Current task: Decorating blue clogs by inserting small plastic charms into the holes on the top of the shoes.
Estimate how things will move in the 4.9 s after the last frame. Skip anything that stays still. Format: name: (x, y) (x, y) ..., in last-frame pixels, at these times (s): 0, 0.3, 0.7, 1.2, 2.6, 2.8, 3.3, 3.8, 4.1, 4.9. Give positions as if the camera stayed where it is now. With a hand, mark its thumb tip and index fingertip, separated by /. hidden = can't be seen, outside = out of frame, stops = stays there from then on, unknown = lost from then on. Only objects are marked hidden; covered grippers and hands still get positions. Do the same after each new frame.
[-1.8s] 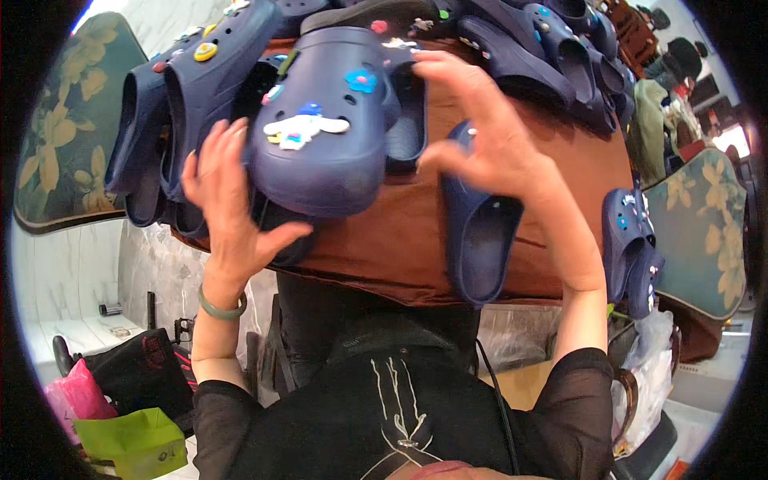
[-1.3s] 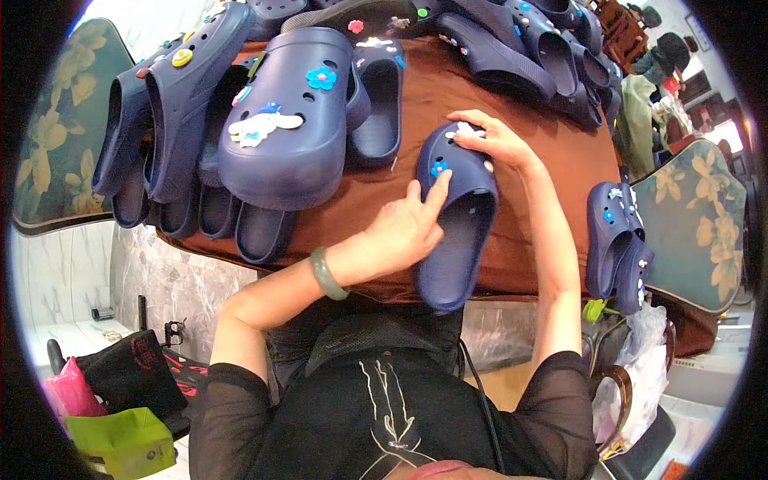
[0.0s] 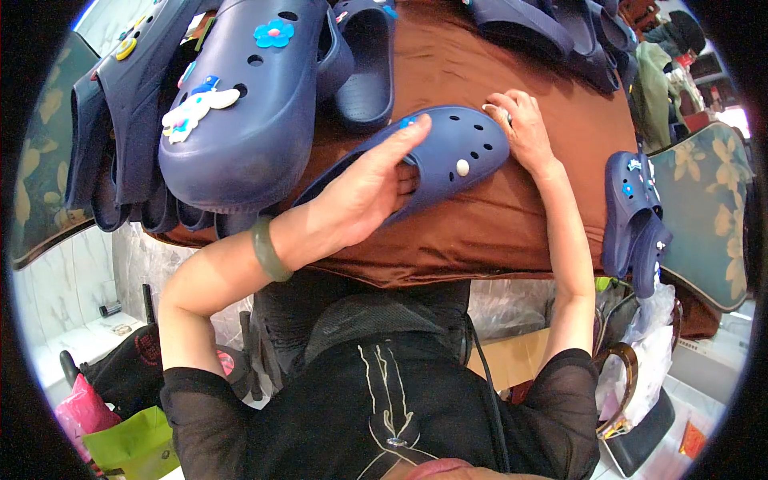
navy slip-on clog: (414, 162) (402, 162) (400, 162) (399, 164) (403, 166) (409, 168) (407, 177) (401, 180) (399, 178) (398, 195)
white bunny charm: (502, 114) (502, 114) (502, 114) (502, 114) (502, 114) (502, 114) (506, 102) (481, 116) (469, 136) (461, 139)
blue flower charm: (408, 122) (410, 125) (409, 125) (408, 123) hidden (534, 104) (533, 109) (531, 115) stops
white pearl charm: (462, 167) (461, 169) (467, 167) hidden hidden hidden (538, 80) stops
left hand: (421, 121)/(446, 133) (433, 158)/(445, 143) (429, 163)/(439, 144) (434, 160)/(438, 147) (412, 128)/(428, 120) (453, 177)/(470, 161) (436, 180)/(451, 165) (441, 186)/(450, 168) (431, 162)/(449, 153) (439, 183)/(447, 182)
right hand: (495, 109)/(497, 100) (457, 190)/(445, 134) (449, 173)/(440, 133) (456, 155)/(446, 130) (503, 63)/(492, 68) (526, 106)/(529, 98) (509, 113)/(509, 99) (486, 127)/(492, 114) (480, 150)/(488, 131) (479, 147)/(477, 131)

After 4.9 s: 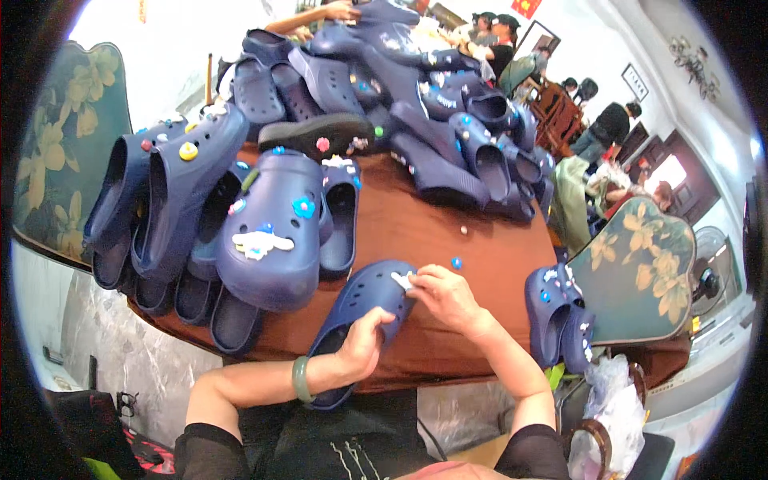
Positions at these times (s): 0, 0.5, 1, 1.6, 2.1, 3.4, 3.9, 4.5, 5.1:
white bunny charm: (404, 282) (417, 293) (417, 292) (418, 297) (419, 300) (408, 279) (415, 274) stops
left hand: (389, 313)/(395, 313) (390, 331)/(399, 331) (399, 316)/(407, 315) (396, 323)/(407, 317) (401, 336)/(410, 334) (392, 303)/(400, 299) (391, 298)/(399, 294) (396, 302)/(399, 302) (398, 300)/(399, 308)
right hand: (417, 287)/(416, 276) (415, 304)/(395, 265) (412, 298)/(402, 269) (420, 294)/(405, 289) (415, 297)/(413, 271) (414, 285)/(414, 272) (430, 275)/(430, 256) (417, 284)/(423, 268) (433, 283)/(417, 262)

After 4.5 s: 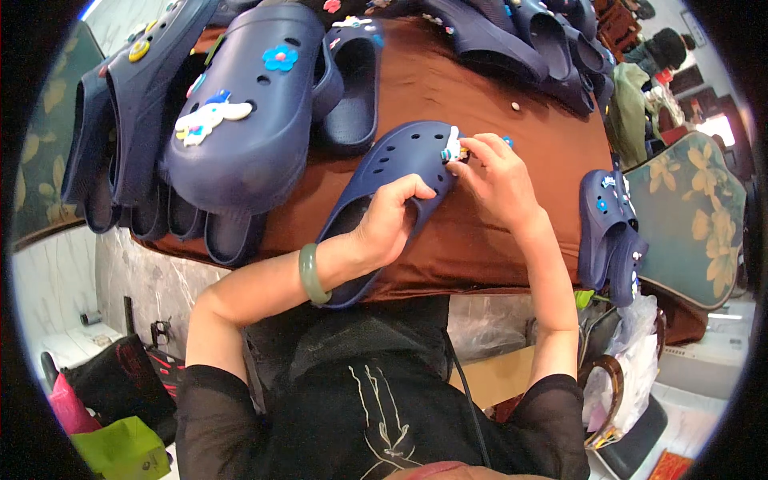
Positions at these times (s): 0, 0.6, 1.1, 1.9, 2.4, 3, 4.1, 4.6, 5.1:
white bunny charm: (454, 148) (454, 151) (471, 129) (433, 137) (449, 152) (455, 149) (449, 149) stops
blue flower charm: (508, 143) (508, 143) hidden hidden hidden (507, 142) (446, 190) stops
left hand: (429, 188)/(433, 187) (431, 185)/(432, 195) (431, 186)/(426, 194) (437, 199)/(438, 198) (433, 206)/(438, 206) (432, 213)/(441, 199) (429, 235)/(436, 226) (432, 219)/(431, 217) (439, 219)/(437, 213)
right hand: (456, 166)/(466, 146) (477, 166)/(458, 137) (471, 134)/(472, 122) (459, 151)/(447, 142) (455, 154)/(446, 135) (509, 146)/(509, 138) (453, 212)/(452, 188) (455, 210)/(452, 188) (465, 218)/(447, 189)

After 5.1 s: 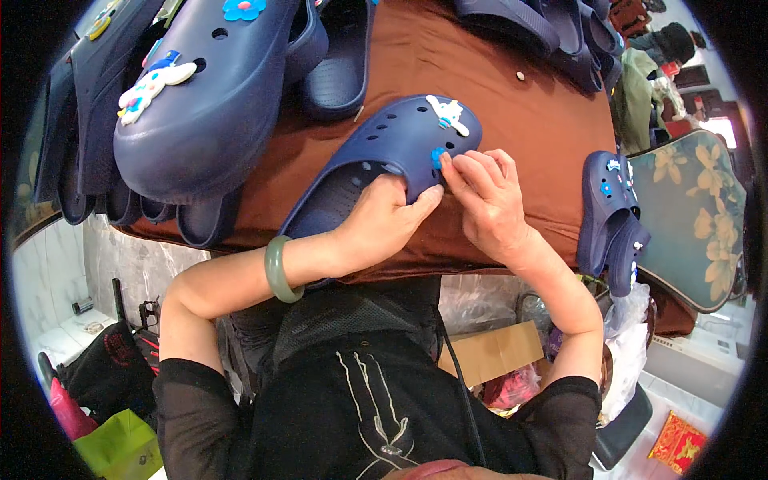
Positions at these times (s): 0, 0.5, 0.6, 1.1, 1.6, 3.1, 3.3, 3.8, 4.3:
navy slip-on clog: (382, 170) (389, 169) (389, 171) (396, 175) (396, 177) (401, 175) (399, 178) (403, 179) (392, 169)
white bunny charm: (448, 115) (451, 114) (449, 114) (454, 120) (460, 129) (467, 133) (464, 134) (462, 137) (465, 128)
blue flower charm: (438, 157) (448, 159) (446, 160) (452, 167) (456, 165) (460, 177) (458, 178) (455, 181) (456, 171)
white pearl charm: (520, 76) (520, 76) (520, 76) (520, 76) (430, 99) hidden hidden hidden (410, 123)
left hand: (435, 192)/(432, 184) (445, 195)/(440, 184) (446, 193)/(439, 184) (449, 204)/(430, 207) (450, 207)/(437, 201) (446, 214)/(439, 192) (446, 215)/(439, 193) (441, 213)/(438, 194) (443, 206)/(437, 184)
right hand: (464, 191)/(445, 158) (520, 78)/(518, 69) (515, 77)/(515, 69) (529, 74)/(531, 66) (440, 107)/(428, 90) (422, 133)/(401, 121) (417, 140)/(395, 128) (415, 145)/(397, 132) (492, 70)/(485, 75)

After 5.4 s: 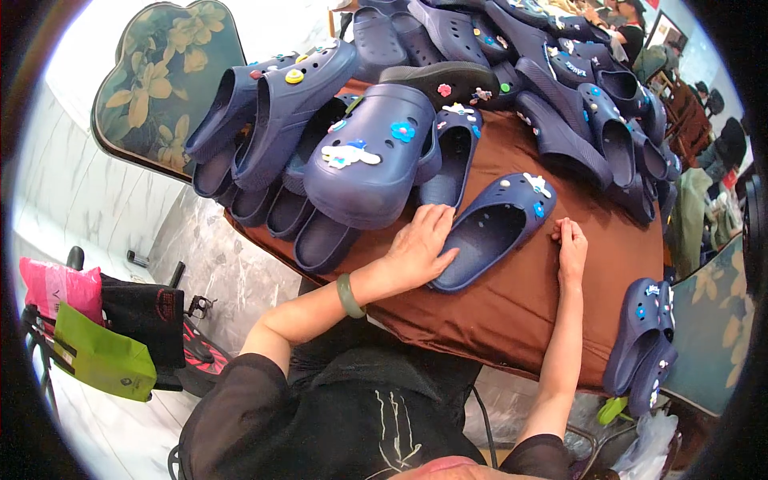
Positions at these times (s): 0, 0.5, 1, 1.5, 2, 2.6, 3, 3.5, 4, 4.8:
navy slip-on clog: (492, 230) (496, 231) (532, 189) (440, 34) (394, 63) stops
white bunny charm: (538, 185) (538, 183) (651, 132) hidden hidden hidden hidden hidden hidden hidden
blue flower charm: (539, 210) (543, 206) (653, 153) hidden hidden hidden hidden hidden hidden hidden
navy slip-on clog: (631, 336) (631, 336) (631, 336) (631, 336) (631, 336) (631, 336) (631, 336) (631, 336) (635, 330) (495, 275)
blue and white lettering charm: hidden hidden hidden (652, 287) (652, 287) (652, 287) (652, 287) (652, 287) (654, 288) (550, 241)
left hand: (456, 249)/(454, 206) (447, 259)/(445, 210) (404, 234)/(451, 182) (348, 23)/(362, 35) (324, 52)/(318, 50) (368, 368)/(375, 351) (402, 352)/(426, 338) (409, 352)/(423, 341) (401, 359)/(407, 350) (455, 267)/(485, 235)
right hand: (565, 218)/(556, 223) (561, 219)/(553, 223) (565, 222)/(562, 218) (547, 217)/(542, 221) (547, 219)/(543, 222) (553, 222)/(549, 225) (552, 227)/(550, 230) (592, 284)/(599, 272) (619, 327)/(628, 330) (565, 239)/(566, 216)

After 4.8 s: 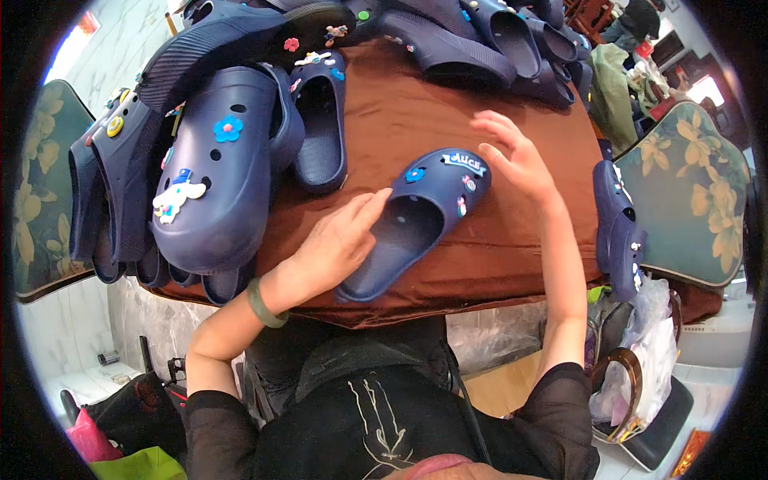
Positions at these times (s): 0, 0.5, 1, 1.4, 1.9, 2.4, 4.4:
navy slip-on clog: (414, 222) (411, 206) (396, 226) (402, 222) (402, 225) (404, 225) (403, 215)
blue and white lettering charm: (463, 162) (456, 170) (473, 156) (486, 147) hidden hidden hidden
small pink and white charm: (468, 182) (464, 191) (453, 209) (451, 203) (453, 207) hidden hidden
small blue and white charm: (461, 206) (453, 213) (440, 234) (438, 229) (437, 231) (437, 230) (434, 213)
left hand: (366, 233)/(383, 187) (447, 200)/(454, 190) (435, 215)/(437, 198) (423, 197)/(436, 187) (413, 198)/(429, 189) (414, 197)/(430, 192) (406, 178)/(420, 175)
right hand: (480, 157)/(472, 131) (461, 180)/(447, 155) (441, 176)/(436, 166) (481, 141)/(471, 143) (452, 220)/(449, 196) (447, 203)/(451, 196) (434, 211)/(434, 202)

